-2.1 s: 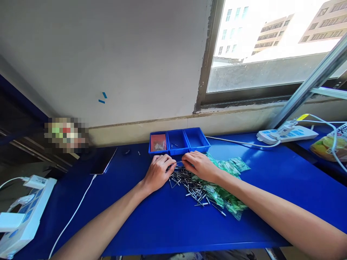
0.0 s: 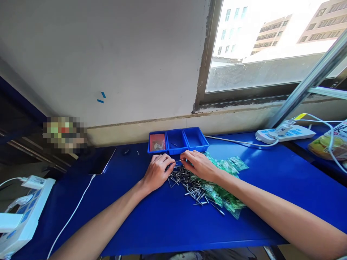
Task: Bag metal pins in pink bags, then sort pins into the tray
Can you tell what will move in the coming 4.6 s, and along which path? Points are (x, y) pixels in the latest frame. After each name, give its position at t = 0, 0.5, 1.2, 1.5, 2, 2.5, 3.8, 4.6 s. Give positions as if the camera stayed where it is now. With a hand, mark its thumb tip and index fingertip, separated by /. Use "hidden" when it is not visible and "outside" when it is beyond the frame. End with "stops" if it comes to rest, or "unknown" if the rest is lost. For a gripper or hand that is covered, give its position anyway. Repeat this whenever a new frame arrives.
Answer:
small metal pin: (178, 160) (177, 160) (177, 160) (179, 151) (180, 147) (177, 147) (174, 144) (174, 144)
left hand: (174, 163)/(176, 164) (174, 163)/(175, 163) (173, 161)/(174, 162) (171, 161)/(172, 153) (174, 163)/(175, 158) (182, 174)/(177, 165) (176, 165)/(176, 164) (175, 163)/(175, 163)
right hand: (183, 161)/(182, 161) (183, 161)/(181, 161) (183, 164)/(177, 164) (184, 159)/(178, 154) (185, 156)/(179, 147) (185, 157)/(180, 148) (182, 165)/(179, 165) (183, 163)/(182, 164)

